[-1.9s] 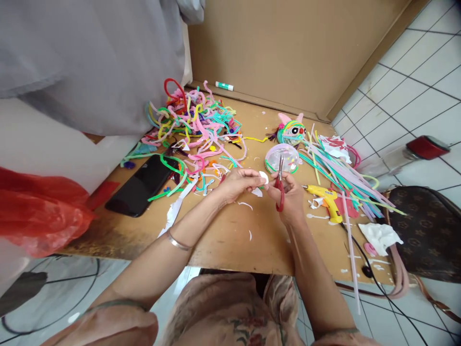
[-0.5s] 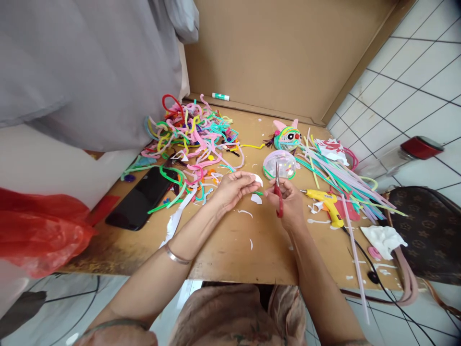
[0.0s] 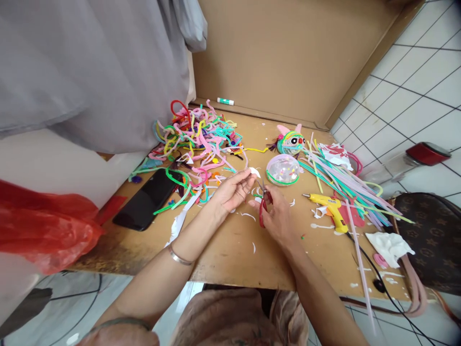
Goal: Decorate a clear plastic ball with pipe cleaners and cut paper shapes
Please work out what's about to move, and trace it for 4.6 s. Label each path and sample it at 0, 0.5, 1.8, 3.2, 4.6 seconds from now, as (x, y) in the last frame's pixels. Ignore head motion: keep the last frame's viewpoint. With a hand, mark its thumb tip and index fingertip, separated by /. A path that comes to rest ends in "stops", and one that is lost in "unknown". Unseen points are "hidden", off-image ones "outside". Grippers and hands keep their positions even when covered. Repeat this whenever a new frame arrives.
red-handled scissors: (262, 205) (265, 203) (266, 204) (266, 205) (251, 218)
white paper teardrop cutout: (255, 172) (259, 176) (258, 176) (257, 177) (263, 190)
left hand: (249, 172)/(249, 171) (253, 177)/(253, 175) (253, 175)/(252, 175) (256, 174)/(253, 176) (266, 186)/(260, 189)
right hand: (252, 200)/(259, 191) (255, 199)/(259, 195) (255, 198)/(260, 198) (255, 201)/(261, 206) (270, 193)/(267, 183)

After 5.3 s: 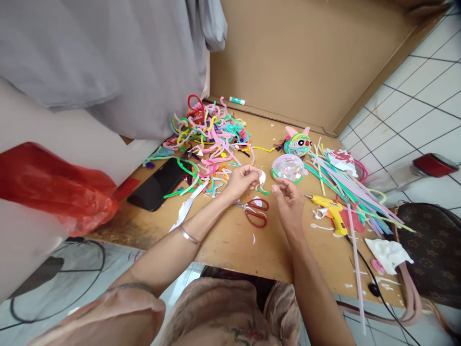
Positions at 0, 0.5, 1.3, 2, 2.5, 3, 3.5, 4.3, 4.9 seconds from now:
white paper teardrop cutout: (262, 178) (262, 181) (268, 181) (256, 183) hidden hidden hidden (269, 186) (282, 199)
white paper teardrop cutout: hidden (271, 180) (271, 183) (270, 185) (268, 177) (267, 184) (268, 182) (272, 217) (272, 217)
left hand: (261, 173)/(256, 178) (268, 176)/(261, 179) (268, 183)/(265, 184) (269, 191)/(271, 183) (274, 184)/(269, 185) (270, 180)/(266, 183) (267, 177)/(263, 178) (271, 182)/(270, 180) (284, 200)/(283, 195)
right hand: (274, 186)/(275, 182) (269, 183)/(268, 183) (270, 182)/(269, 186) (273, 178)/(278, 191) (271, 180)/(274, 181) (269, 182)/(272, 185) (275, 182)/(275, 182) (286, 200)/(285, 198) (284, 204)/(283, 208)

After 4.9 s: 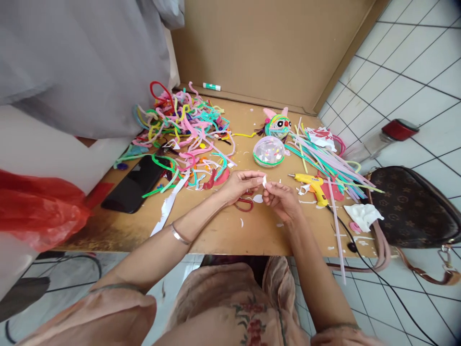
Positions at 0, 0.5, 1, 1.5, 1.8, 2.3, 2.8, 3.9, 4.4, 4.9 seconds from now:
white paper teardrop cutout: (264, 181) (265, 183) (264, 183) (266, 184) (266, 184) (264, 185) (254, 191) (268, 197) (251, 201) (260, 202)
white paper teardrop cutout: (258, 199) (258, 199) (258, 199) (258, 199) (258, 199) (258, 199) (258, 199) (256, 199) (246, 199) (245, 200)
left hand: (265, 181)/(265, 177) (264, 183)/(267, 178) (265, 182)/(267, 178) (266, 184)/(268, 180) (266, 183)/(268, 180) (266, 184)/(268, 179) (259, 184)/(259, 184) (248, 205)/(255, 210) (234, 199)/(240, 209) (231, 199)/(239, 208)
right hand: (265, 184)/(266, 189) (264, 187)/(265, 189) (264, 187)/(266, 189) (264, 188)/(267, 190) (264, 187)/(266, 190) (263, 186)/(266, 190) (258, 187)/(260, 189) (276, 195)/(268, 197) (263, 198)/(257, 200) (277, 205)/(264, 200)

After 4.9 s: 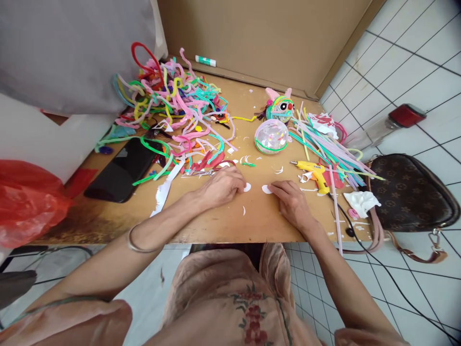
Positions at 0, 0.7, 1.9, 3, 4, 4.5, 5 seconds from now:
white paper teardrop cutout: (267, 189) (264, 185) (279, 185) (279, 185) hidden hidden hidden
white paper teardrop cutout: (247, 187) (252, 187) (256, 186) stops
left hand: (233, 186)/(241, 196) (241, 188)/(250, 194) (238, 184)/(249, 180) (246, 174)/(253, 168) (243, 170)/(244, 174) (243, 170)/(245, 173) (240, 158)/(242, 161)
right hand: (280, 193)/(267, 188) (271, 193)/(264, 191) (273, 191)/(266, 192) (261, 198)/(256, 191) (261, 196)/(256, 192) (261, 196)/(255, 189) (266, 196)/(255, 189)

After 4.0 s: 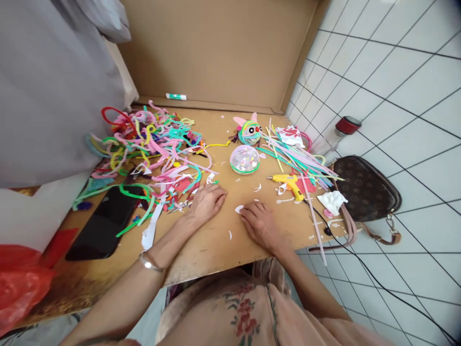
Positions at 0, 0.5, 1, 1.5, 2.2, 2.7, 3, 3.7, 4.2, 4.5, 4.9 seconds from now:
red pipe cleaner: (117, 117) (117, 117) (117, 117) (117, 117) (117, 117) (117, 117) (116, 120) (115, 127) (93, 99) (102, 104) (78, 122)
left hand: (223, 195)/(226, 197) (224, 196)/(226, 197) (218, 186)/(221, 187) (214, 181)/(217, 182) (156, 146)/(160, 142) (128, 121)/(135, 125) (83, 70)/(90, 78) (105, 119)/(99, 105) (77, 88)/(93, 99) (90, 106)/(93, 95) (89, 136)/(85, 114)

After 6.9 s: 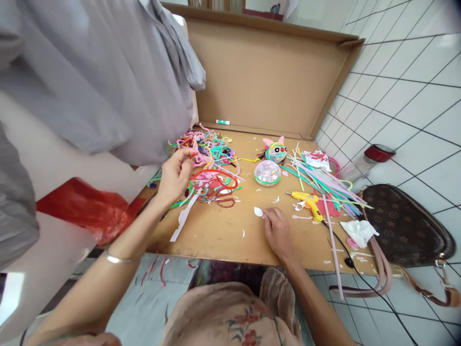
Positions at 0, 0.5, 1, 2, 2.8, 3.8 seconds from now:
red pipe cleaner: (220, 177) (215, 179) (223, 188) (245, 214) (227, 228) (236, 233)
left hand: (190, 160)/(197, 155) (202, 165)/(203, 168) unknown
right hand: (266, 216)/(260, 214) (266, 216)/(260, 215) (262, 216)/(259, 214) (257, 203)/(242, 215) (240, 239)/(240, 238) (245, 211)/(247, 220)

